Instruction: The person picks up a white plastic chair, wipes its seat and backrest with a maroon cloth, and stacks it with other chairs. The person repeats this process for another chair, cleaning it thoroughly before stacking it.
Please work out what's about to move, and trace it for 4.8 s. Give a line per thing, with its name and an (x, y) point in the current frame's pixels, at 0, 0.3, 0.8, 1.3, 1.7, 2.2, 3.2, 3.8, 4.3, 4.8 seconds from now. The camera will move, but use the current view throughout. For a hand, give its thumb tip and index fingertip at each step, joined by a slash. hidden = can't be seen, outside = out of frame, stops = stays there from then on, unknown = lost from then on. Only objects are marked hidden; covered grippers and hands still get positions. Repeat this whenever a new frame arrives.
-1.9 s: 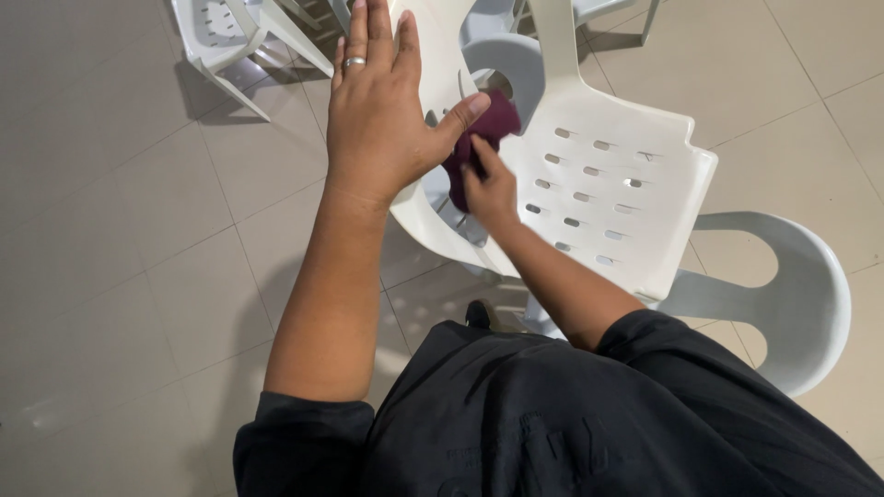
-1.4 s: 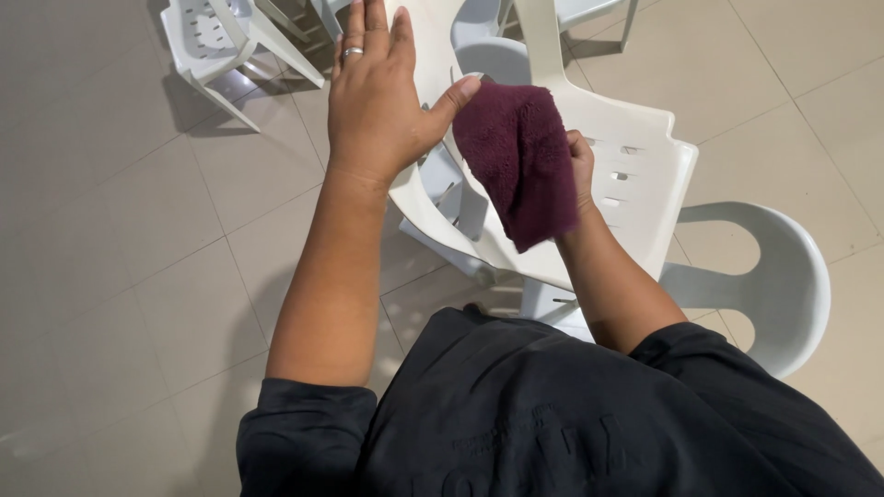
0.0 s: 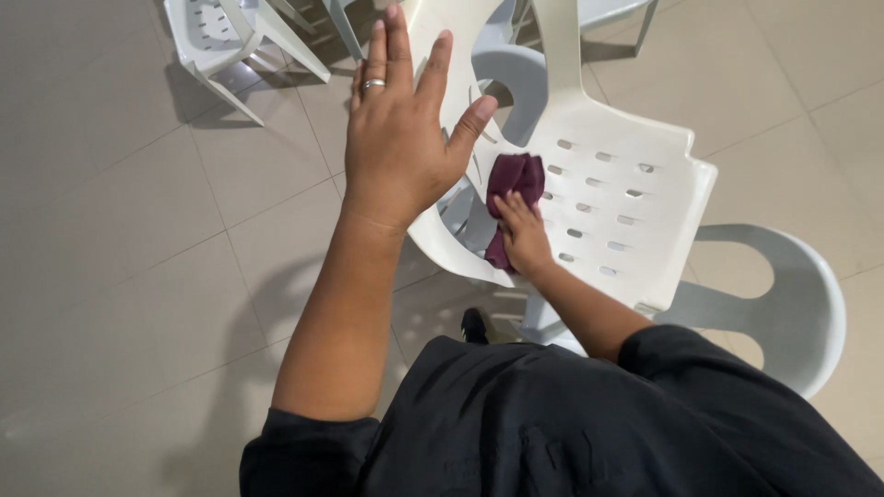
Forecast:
maroon cloth: (512, 191) (467, 185) outside (461, 75) (452, 282) (485, 300) (635, 121) (623, 198) (675, 172) (660, 161)
white plastic chair: (546, 186) (534, 199) (510, 199) (521, 219) (522, 231) (553, 213) (524, 185) (537, 188) (531, 183) (532, 173)
left hand: (492, 102)/(443, 33) (497, 107)/(439, 24) (509, 124)/outside (509, 129)/outside (529, 128)/(460, 1) (563, 192)/(538, 107) (564, 276)/(548, 239) (614, 221)/(587, 184) (627, 248)/(620, 203) (622, 244)/(616, 198)
right hand: (501, 220)/(498, 192) (476, 162)/(469, 136) outside (419, 167)/(422, 114) (440, 217)/(434, 165) (501, 260)/(491, 244) (597, 143)/(605, 114) (612, 225)/(616, 190) (678, 128)/(676, 160) (662, 130)/(641, 162)

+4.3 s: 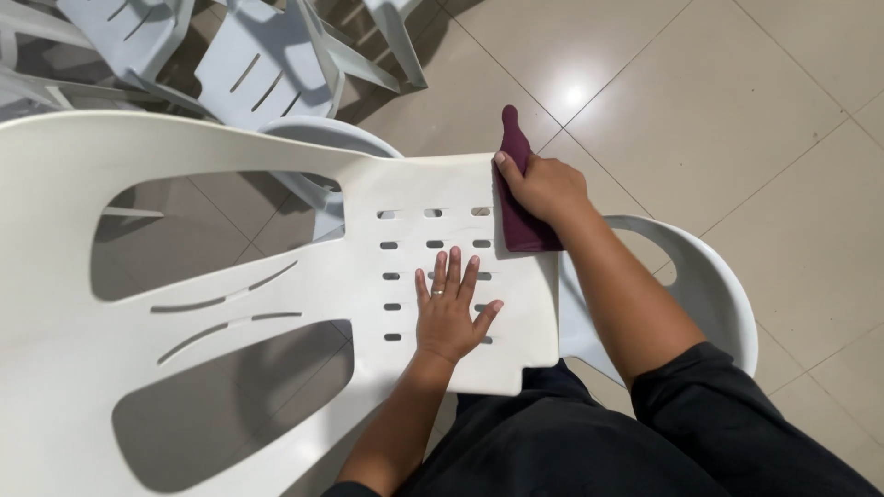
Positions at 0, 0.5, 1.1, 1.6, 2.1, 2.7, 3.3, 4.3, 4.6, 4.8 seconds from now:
maroon cloth: (522, 200) (525, 161) (473, 165) (497, 188) (503, 259) (490, 343) (475, 363) (553, 391) stops
white plastic chair: (366, 276) (362, 266) (361, 270) (362, 279) (360, 290) (363, 310) (345, 327) (358, 299) (367, 291) (367, 305)
left hand: (498, 305)/(474, 258) (491, 302)/(467, 255) (493, 299)/(467, 255) (495, 303)/(464, 257) (460, 327)/(423, 287) (470, 383)/(464, 340) (440, 406)/(426, 358) (444, 413)/(444, 366) (447, 412)/(443, 370) (461, 428)/(443, 391)
right hand: (500, 158)/(525, 177) (511, 129)/(509, 163) (433, 196)/(449, 143) (445, 195)/(459, 146) (473, 291)/(482, 248) (465, 385)/(471, 350) (459, 405)/(443, 374) (481, 356)/(484, 320) (479, 271)/(479, 232) (461, 217)/(461, 175)

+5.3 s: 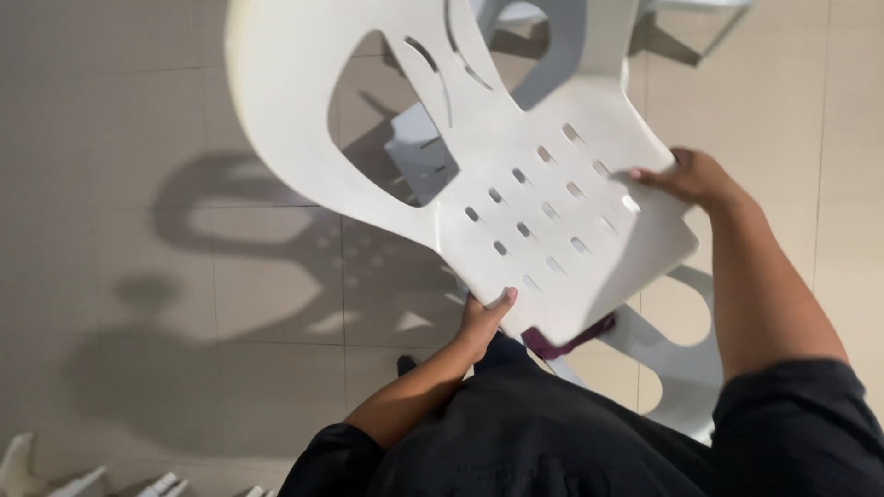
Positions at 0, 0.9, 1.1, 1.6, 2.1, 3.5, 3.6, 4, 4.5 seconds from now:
white plastic chair: (497, 166) (332, 150) (205, 241) (63, 464) outside outside outside outside outside
left hand: (514, 289)/(501, 279) (348, 326)/(356, 322) (216, 428)/(242, 414) outside outside outside outside outside outside
right hand: (628, 174)/(661, 161) (451, 185)/(470, 160) (267, 237)/(290, 204) outside outside outside outside outside outside

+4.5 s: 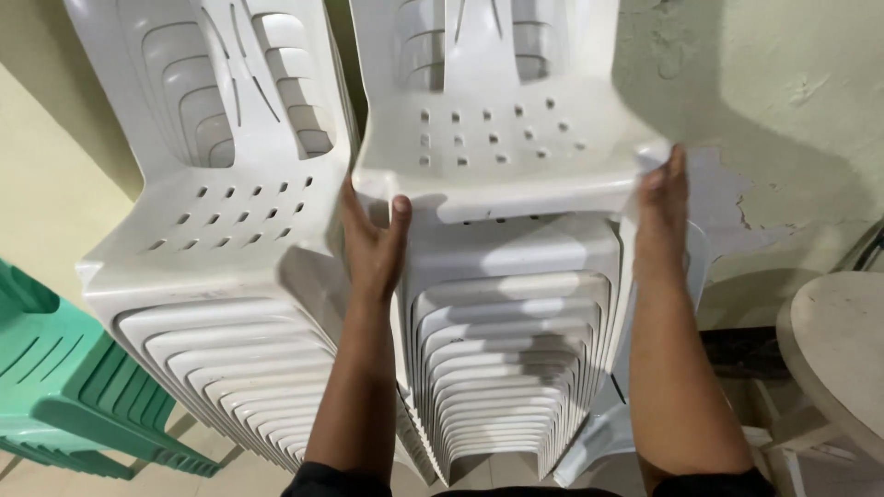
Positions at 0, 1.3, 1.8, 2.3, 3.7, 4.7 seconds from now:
white plastic chair: (490, 124) (537, 153) (537, 153) hidden hidden hidden
left hand: (406, 202)/(351, 174) (213, 290)/(191, 271) (190, 285)/(175, 260) (213, 298)/(170, 264) outside unknown
right hand: (657, 179)/(685, 148) (467, 296)/(459, 280) (257, 272)/(254, 253) (281, 263)/(277, 244) outside unknown

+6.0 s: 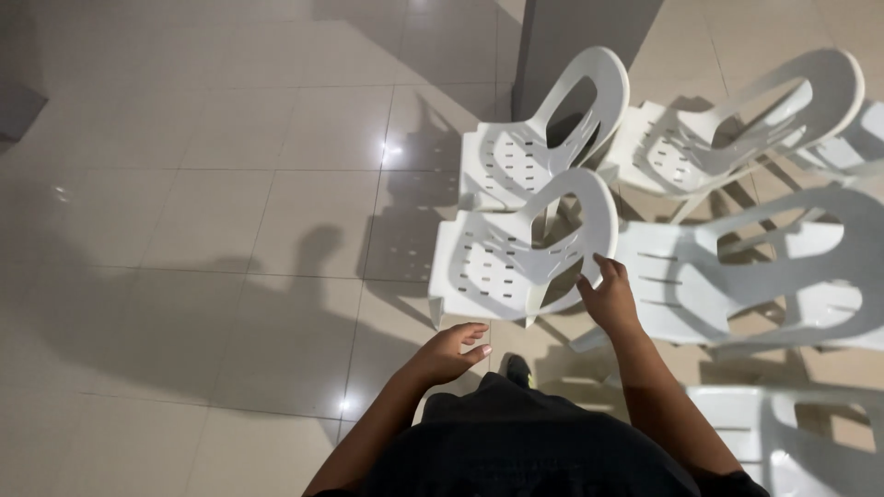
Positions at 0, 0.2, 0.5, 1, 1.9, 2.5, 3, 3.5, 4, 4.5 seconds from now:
white plastic chair: (522, 262) (517, 263) (514, 267) (523, 273) (429, 326) (398, 444) outside outside outside outside
left hand: (489, 350)/(485, 327) (509, 315)/(501, 297) (515, 297)/(505, 285) (507, 301)/(497, 292) (396, 344)/(368, 317) outside/(274, 488) outside outside outside unknown
right hand: (577, 277)/(598, 255) (581, 247)/(614, 234) (604, 221)/(631, 212) (596, 257)/(603, 260) (433, 343)/(441, 315) outside outside outside outside outside

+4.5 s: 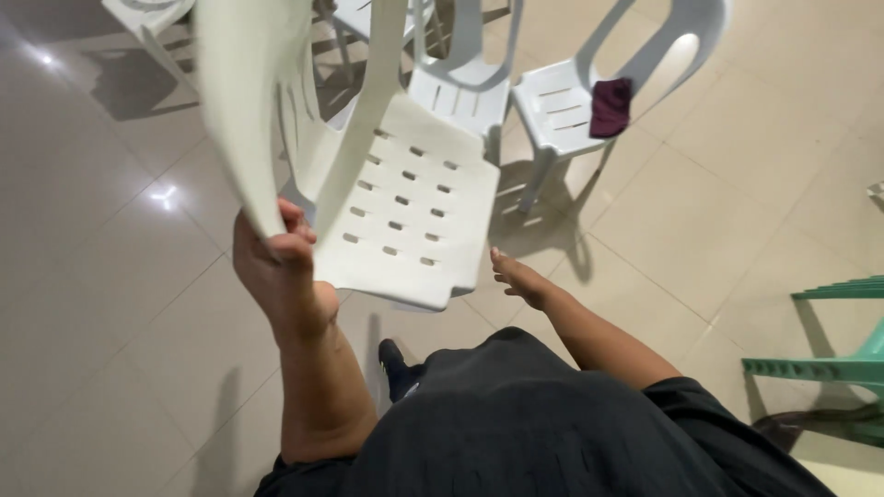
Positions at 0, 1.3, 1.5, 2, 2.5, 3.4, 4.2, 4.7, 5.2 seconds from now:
maroon cloth: (610, 108) (610, 108) (610, 108) (610, 108) (610, 108) (598, 112) outside outside outside
white plastic chair: (366, 186) outside outside outside outside outside outside outside outside
left hand: (289, 236)/(298, 220) outside outside outside outside outside outside outside outside
right hand: (490, 251)/(495, 253) outside/(591, 13) outside/(585, 8) outside/(590, 10) (606, 8)/(594, 30) (605, 117)/(613, 115) outside outside outside

